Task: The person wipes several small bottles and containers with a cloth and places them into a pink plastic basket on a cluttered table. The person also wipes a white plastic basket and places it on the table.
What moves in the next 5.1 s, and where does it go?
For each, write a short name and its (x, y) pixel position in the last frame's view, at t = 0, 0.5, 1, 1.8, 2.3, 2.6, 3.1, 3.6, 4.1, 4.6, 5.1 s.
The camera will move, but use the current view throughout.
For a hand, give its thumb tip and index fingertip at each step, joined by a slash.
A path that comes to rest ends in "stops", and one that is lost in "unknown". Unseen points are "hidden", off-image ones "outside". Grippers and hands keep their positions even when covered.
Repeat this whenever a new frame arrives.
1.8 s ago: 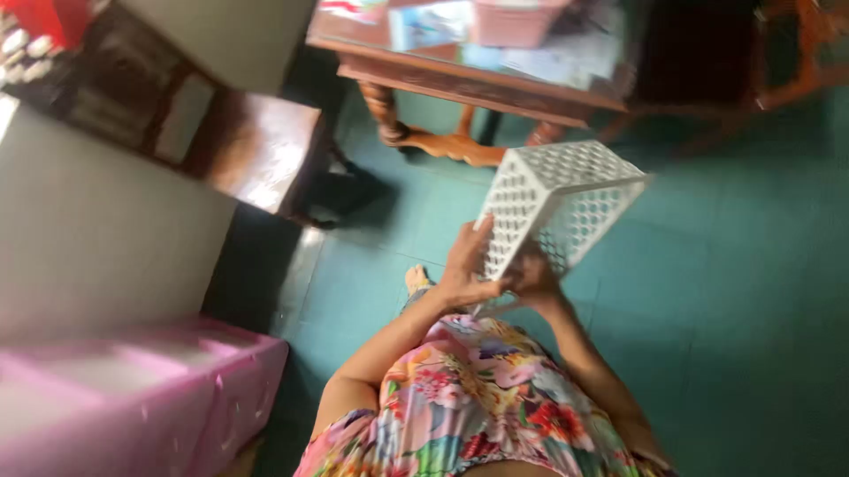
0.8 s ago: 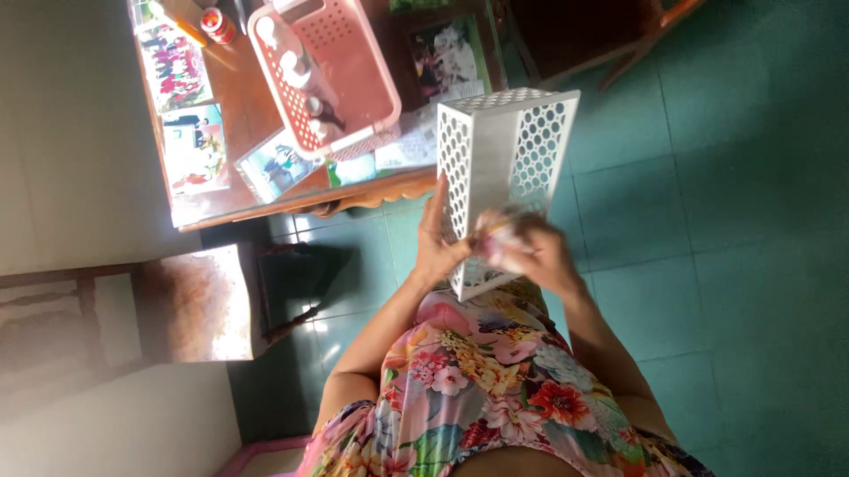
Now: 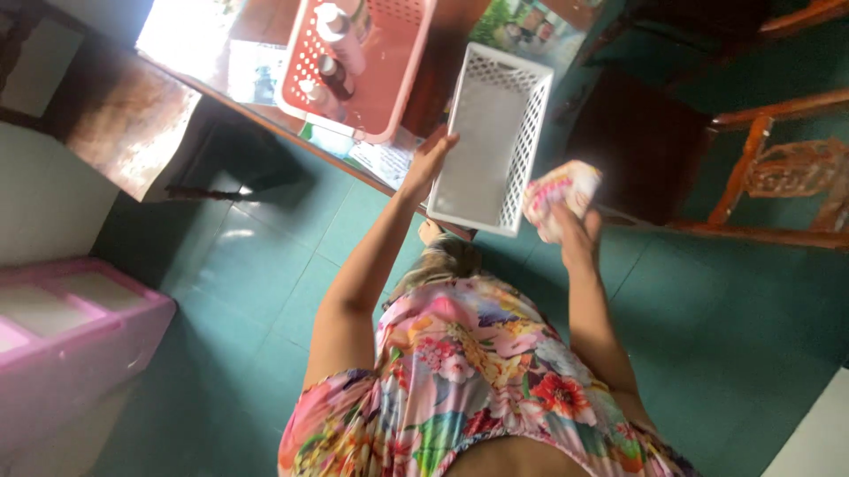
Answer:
white perforated plastic basket: (491, 140) (440, 149) (358, 124) (177, 235) (196, 76) (196, 76) (196, 76) (196, 76) hidden hidden hidden
pink patterned cloth: (560, 196) (503, 167) (497, 76) (350, 129) (188, 40) outside outside outside hidden hidden hidden
pink plastic basket: (356, 60) (356, 60) (356, 60) (356, 60) (356, 60) (356, 60) (303, 115) (346, 139) (337, 149) (330, 158) (343, 173)
light blue bottle: hidden hidden (431, 1) (431, 1) (431, 1) (431, 1) (431, 1) (431, 1) (444, 12) (441, 12) (400, 26)
left hand: (454, 135)/(445, 125) (420, 220)/(404, 195) (326, 232)/(342, 212) (204, 285)/(202, 282) (287, 217)/(259, 208) (318, 213)/(288, 202) (349, 226)/(316, 225) (388, 247)/(356, 240) (394, 244)/(364, 227) (388, 235)/(350, 235) (434, 193)/(433, 198)
right hand: (553, 204)/(562, 199) (516, 173)/(530, 166) (601, 49)/(574, 9) (438, 108)/(436, 83) (278, 34)/(274, 10) (325, 24)/outside (499, 55)/(493, 43) (483, 33)/(477, 17) (490, 21)/outside (483, 21)/outside (458, 10)/outside

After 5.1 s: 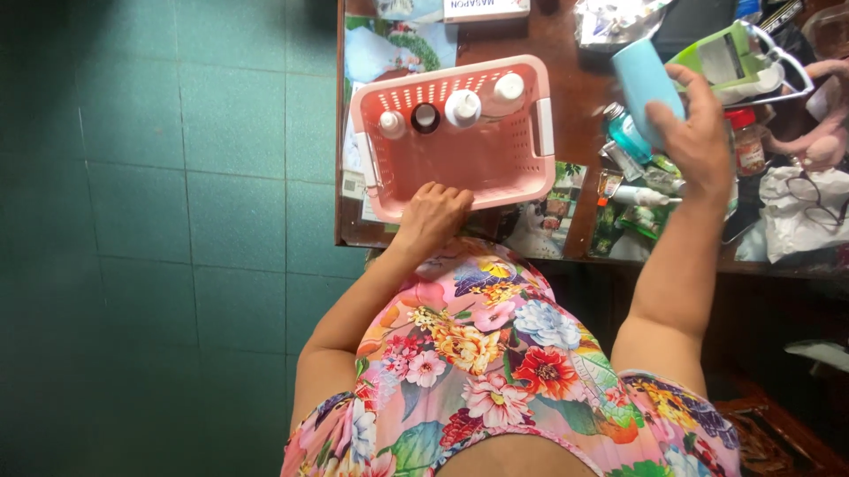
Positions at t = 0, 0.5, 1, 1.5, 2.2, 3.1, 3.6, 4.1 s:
pink plastic basket: (454, 138) (454, 145) (457, 149) (454, 151) (451, 148) (449, 150) (440, 174) (440, 174)
light blue bottle: (647, 90) (503, 146) (508, 138) (509, 147) stops
white nozzle bottle with blue base: (690, 106) (690, 106) (690, 106) (642, 94) (646, 93) (518, 179) (488, 198) (447, 191)
left hand: (463, 202)/(458, 205) (459, 217)/(457, 215) (471, 232)/(474, 209) (472, 212)/(474, 198) (474, 209)/(474, 192) (476, 211)/(472, 207) (494, 211)/(480, 183) (476, 216)/(458, 199)
right hand: (654, 110)/(665, 69) (514, 152)/(512, 147) (502, 150)/(494, 142) (651, 123)/(668, 96) (658, 121)/(671, 109) (515, 187)/(532, 174) (511, 210)/(509, 172) outside

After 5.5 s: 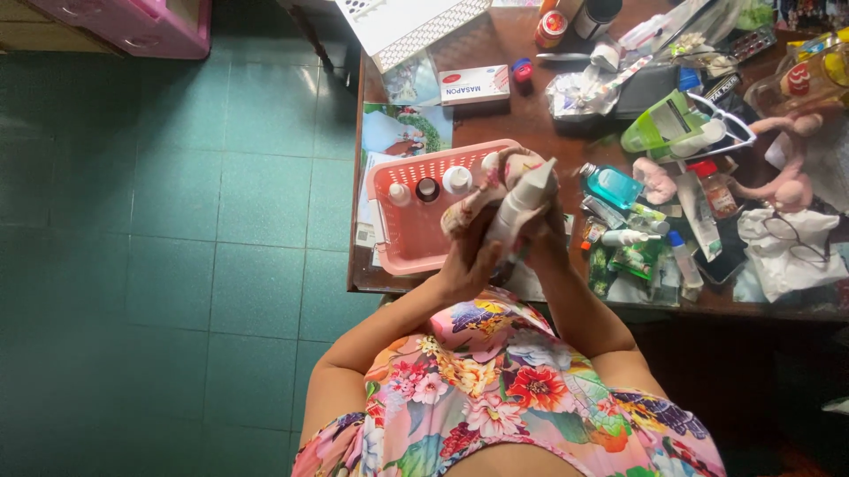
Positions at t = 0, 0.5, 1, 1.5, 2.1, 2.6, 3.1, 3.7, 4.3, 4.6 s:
pink patterned cloth: (491, 192) (516, 168) (506, 171) (523, 219) (509, 224) (512, 214) (623, 215) (621, 185) (566, 176) (573, 170)
white nozzle bottle with blue base: (520, 208) (532, 199) (541, 182) (509, 202) (423, 193) (446, 212) (431, 209) (462, 203) (460, 199) (474, 190)
left hand: (502, 244)/(508, 205) (519, 247)/(507, 207) (515, 248)/(507, 200) (513, 248)/(508, 185) (434, 184)/(425, 169) (466, 206)/(453, 188) (439, 201)/(449, 184) (471, 213)/(476, 190) (479, 205)/(477, 186) (479, 203)/(479, 171)
right hand: (493, 230)/(505, 190) (531, 192)/(537, 162) (522, 199)/(541, 176) (525, 207)/(509, 221) (488, 231)/(501, 212) (520, 220)/(518, 228) (646, 231)/(672, 214) (600, 186)/(638, 178) (539, 200)/(568, 167) (556, 198)/(587, 165)

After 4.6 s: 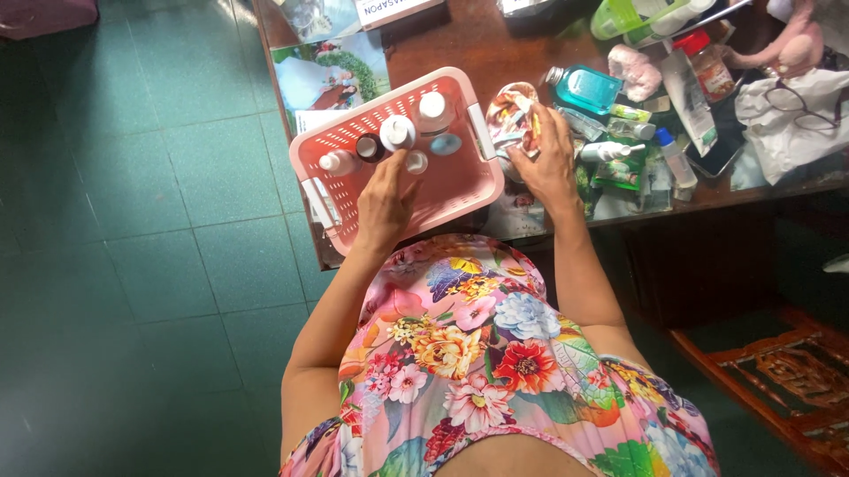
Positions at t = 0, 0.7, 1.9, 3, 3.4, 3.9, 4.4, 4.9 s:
pink patterned cloth: (512, 119) (528, 109) (537, 101) (476, 176) (502, 160) (502, 143) (553, 161) (608, 126)
green face wash tube: (630, 13) (611, 4) (432, 151) (414, 137) (439, 157) (409, 133) (396, 144) (383, 172)
left hand: (421, 181)/(408, 148) (400, 186)/(386, 166) (404, 178)/(461, 159) (441, 173)/(395, 104) (450, 176)/(439, 150) (430, 162)/(424, 143) (423, 164)/(421, 146) (390, 185)/(382, 165)
right hand: (508, 148)/(534, 102) (637, 1)/outside (514, 137)/(521, 108) (455, 193)/(477, 165) (468, 187)/(474, 171) (485, 191)/(462, 159) (491, 206)/(504, 130) (600, 120)/(647, 98)

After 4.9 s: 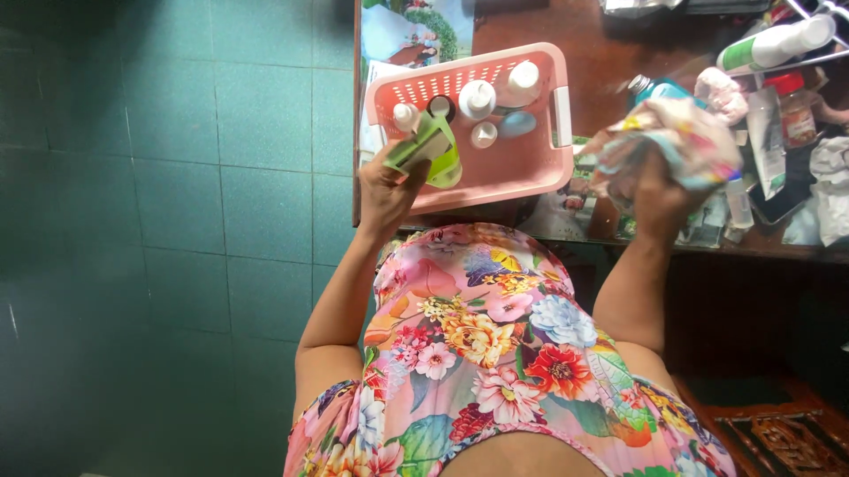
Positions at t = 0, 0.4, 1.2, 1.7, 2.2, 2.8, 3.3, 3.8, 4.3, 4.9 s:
pink patterned cloth: (666, 148) (593, 72) (602, 78) stops
green face wash tube: (427, 150) (443, 152) (463, 146) stops
white bottle with green label: (776, 44) (776, 44) (776, 44) (759, 37) (828, 48) (609, 247) (577, 215) (567, 195) (576, 209) (561, 211)
left hand: (430, 165)/(426, 143) (430, 164)/(434, 153) (429, 167)/(429, 133) (436, 154)/(428, 129) (487, 167)/(485, 134) (573, 273)/(604, 207) (551, 253)/(565, 184) (537, 240)/(544, 172) (538, 262)/(558, 197) (536, 254)/(544, 184)
right hand: (655, 141)/(713, 128) (575, 128)/(594, 103) (741, 85)/(761, 53) (734, 51)/(779, 13) (799, 81)/outside (629, 287)/(619, 198) (634, 242)/(589, 161) (610, 203)/(567, 141) (608, 213)/(587, 171) (578, 207)/(565, 166)

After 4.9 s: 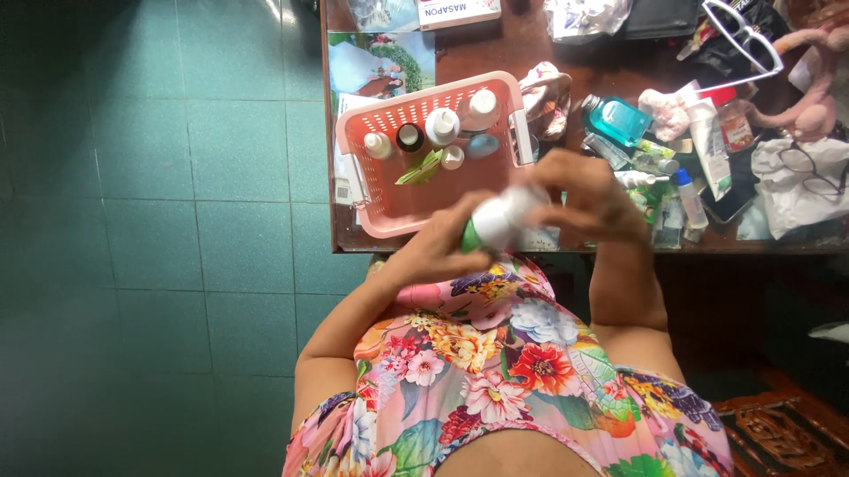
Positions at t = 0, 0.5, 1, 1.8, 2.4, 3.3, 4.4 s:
pink patterned cloth: (545, 98) (545, 98) (550, 90) (653, 148) (510, 183) (504, 175) (572, 150)
white bottle with green label: (499, 220) (490, 200) (477, 195) (449, 155) (504, 143) (466, 144) (435, 162)
left hand: (495, 262)/(499, 194) (479, 242)/(483, 183) (477, 244)/(483, 180) (423, 161)/(449, 131) (498, 198)/(470, 127) (486, 192)/(478, 146) (460, 200)/(432, 132)
right hand: (528, 213)/(512, 176) (509, 184)/(503, 170) (551, 113)/(560, 64) (773, 121)/(756, 77) (486, 180)/(528, 115) (476, 221)/(505, 149) (599, 187)/(570, 118)

